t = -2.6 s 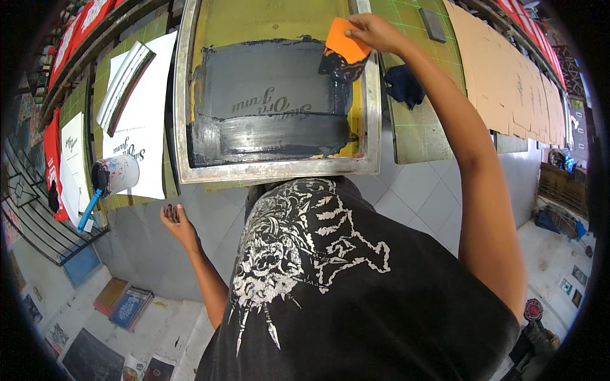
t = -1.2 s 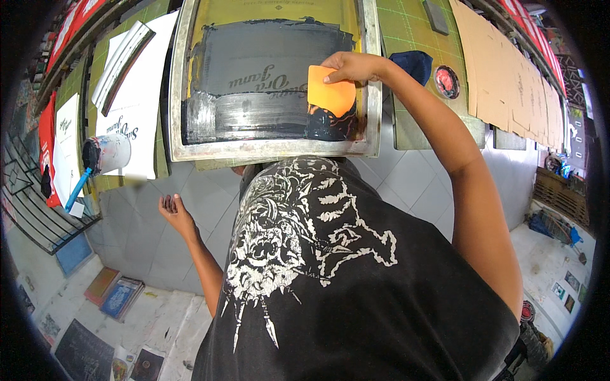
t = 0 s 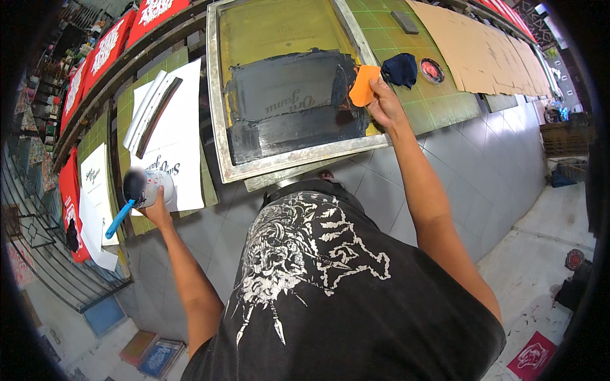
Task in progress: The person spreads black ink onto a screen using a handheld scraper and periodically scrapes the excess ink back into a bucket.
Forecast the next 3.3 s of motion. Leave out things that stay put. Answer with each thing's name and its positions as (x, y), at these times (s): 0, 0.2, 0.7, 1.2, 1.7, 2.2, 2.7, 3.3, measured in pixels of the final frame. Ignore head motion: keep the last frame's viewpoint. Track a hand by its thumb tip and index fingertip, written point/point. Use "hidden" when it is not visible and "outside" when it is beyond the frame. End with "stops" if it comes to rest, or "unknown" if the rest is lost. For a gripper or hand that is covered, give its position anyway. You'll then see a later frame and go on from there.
orange plastic scraper: (359, 86) (363, 84) (370, 77) (366, 22) (319, 81) (333, 64) (277, 92) (259, 81)
small ink bucket with blue handle: (149, 188) (150, 186) (159, 175) (285, 95) (281, 86) (240, 109) stops
left hand: (161, 187)/(139, 189) (158, 184)/(137, 189) (175, 175)/(155, 168) (307, 108)/(265, 90) (316, 92)/(264, 79) (278, 109)/(225, 101) (276, 110)/(224, 99) (276, 115)/(228, 102)
right hand: (372, 78)/(361, 71) (377, 78)/(368, 70) (391, 75)/(382, 68) (407, 23)/(398, 15) (361, 102)/(352, 91) (373, 79)/(360, 71) (330, 106)/(313, 98) (299, 63)/(278, 61)

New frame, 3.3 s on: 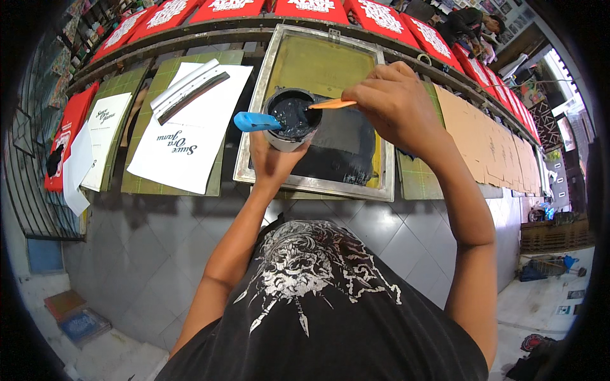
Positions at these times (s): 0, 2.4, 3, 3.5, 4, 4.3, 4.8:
orange plastic scraper: (329, 104) (366, 166) (291, 150) (282, 152) (297, 133) (237, 148) (346, 133)
small ink bucket with blue handle: (292, 118) (218, 159) (174, 178) (163, 190) (187, 174) (214, 157) (199, 145)
left hand: (310, 139)/(279, 111) (227, 171)/(205, 155) (190, 190)/(163, 175) (179, 200)/(153, 188) (209, 190)/(187, 176) (238, 173)/(204, 155) (223, 163)/(188, 146)
right hand: (359, 104)/(349, 96) (381, 162)/(384, 165) (306, 144)/(309, 146) (298, 146)/(296, 144) (319, 135)/(315, 127) (269, 170)/(262, 157) (365, 148)/(364, 141)

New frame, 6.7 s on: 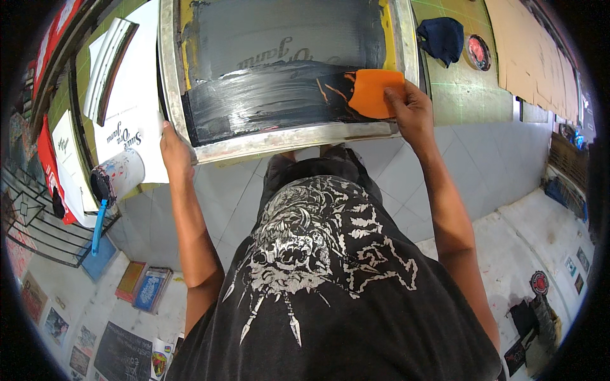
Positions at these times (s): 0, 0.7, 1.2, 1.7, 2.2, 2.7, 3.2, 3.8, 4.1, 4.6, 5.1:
orange plastic scraper: (362, 93) (251, 108) (249, 106) (221, 84) (229, 22) (158, 92) (97, 139) (92, 143) (99, 141) (117, 139) (117, 141)
small ink bucket with blue handle: (118, 175) (118, 175) (118, 175) (118, 175) (118, 175) (118, 175) (118, 175) (113, 168) stops
metal-framed printing screen: (286, 29) (267, 32) (269, 29) (273, 6) (269, 0) stops
left hand: (164, 122)/(184, 128) (167, 125)/(195, 117) (170, 125)/(200, 114) (181, 118)/(210, 106) (176, 107)/(203, 102) (175, 156)/(175, 149) (145, 170)/(118, 185) (132, 159)/(110, 168) (135, 158)/(112, 165) stops
right hand: (387, 90)/(386, 86) (274, 99)/(277, 95) (268, 94)/(265, 90) (251, 79)/(245, 72) (270, 30)/(262, 21) (185, 99)/(182, 84) (112, 142)/(108, 129) (108, 145)/(106, 135) (114, 141)/(111, 131) (134, 138)/(125, 132) (141, 131)/(121, 138)

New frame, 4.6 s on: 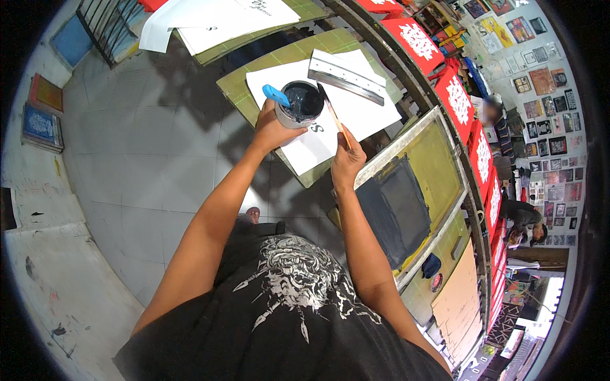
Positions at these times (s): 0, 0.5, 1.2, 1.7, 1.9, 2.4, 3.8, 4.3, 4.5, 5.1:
orange plastic scraper: (334, 115) (337, 118) (352, 102) (339, 114) (338, 119) (366, 107) (349, 104) (337, 115) (360, 108) (354, 99)
right hand: (339, 136)/(342, 126) (350, 146)/(348, 128) (360, 126)/(361, 119) (354, 140)/(354, 128) (354, 143)/(350, 128) (373, 128)/(374, 123) (357, 126)/(355, 122) (351, 135)/(350, 123) (368, 128)/(367, 120) (355, 122)/(352, 117)

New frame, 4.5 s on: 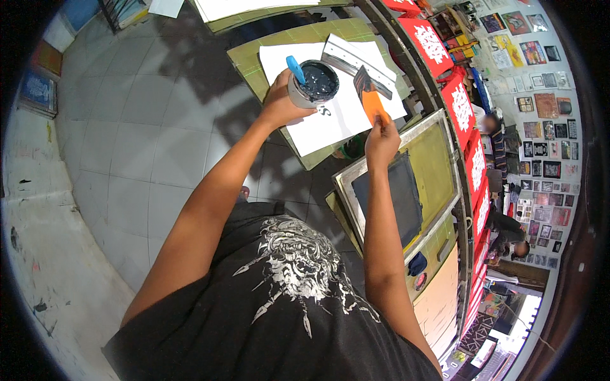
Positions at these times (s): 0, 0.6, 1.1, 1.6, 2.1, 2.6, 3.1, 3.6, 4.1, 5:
orange plastic scraper: (371, 97) (368, 88) (424, 186) (402, 299) (420, 286) (468, 259) (465, 264) (453, 261) (453, 218) (437, 185)
metal-framed printing screen: (408, 186) (408, 186) (408, 186) (409, 197) (419, 200) (427, 199) (435, 197) (440, 198) (443, 202) (446, 209)
left hand: (313, 111)/(297, 71) (312, 111)/(297, 74) (296, 148)/(281, 121) (364, 152)/(348, 150) (360, 144)/(345, 151) (360, 141)/(348, 148) (362, 147)/(350, 153) (360, 149)/(352, 151) (366, 155)/(357, 157) (375, 160)/(363, 159)
right hand: (376, 118)/(377, 111) (365, 110)/(362, 105) (415, 207)/(415, 199) (395, 310)/(395, 305) (423, 300)/(421, 296) (475, 270)/(477, 266) (476, 274)/(476, 271) (458, 274)/(455, 273) (458, 233)/(455, 236) (444, 201)/(443, 195)

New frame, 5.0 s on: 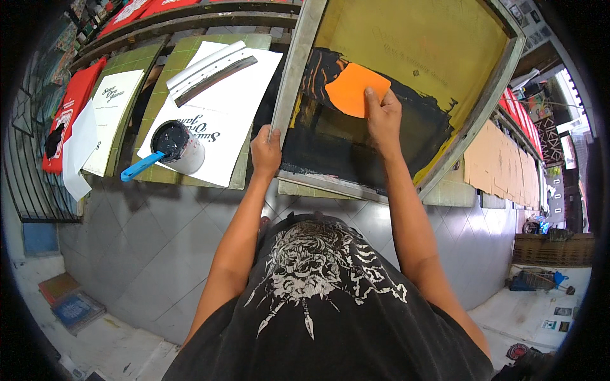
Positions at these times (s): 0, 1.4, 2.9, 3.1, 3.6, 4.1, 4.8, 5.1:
orange plastic scraper: (347, 84) (346, 164) (429, 172) (427, 165) (423, 150) (427, 148) (246, 111) (206, 124)
metal-framed printing screen: (391, 88) (374, 111) (379, 99) (376, 99) (367, 96) (362, 97) (343, 98) (343, 98)
left hand: (278, 127)/(276, 133) (262, 129)/(273, 124) (273, 134)/(278, 146) (272, 131)/(277, 142) (276, 126)/(278, 144) (285, 122)/(273, 136) (200, 198)/(197, 198) (169, 210)/(169, 211)
right hand: (369, 89)/(365, 84) (361, 169)/(363, 170) (438, 180)/(431, 171) (437, 172)/(429, 164) (434, 155)/(426, 149) (437, 154)/(430, 149) (273, 120)/(270, 116) (227, 134)/(223, 127)

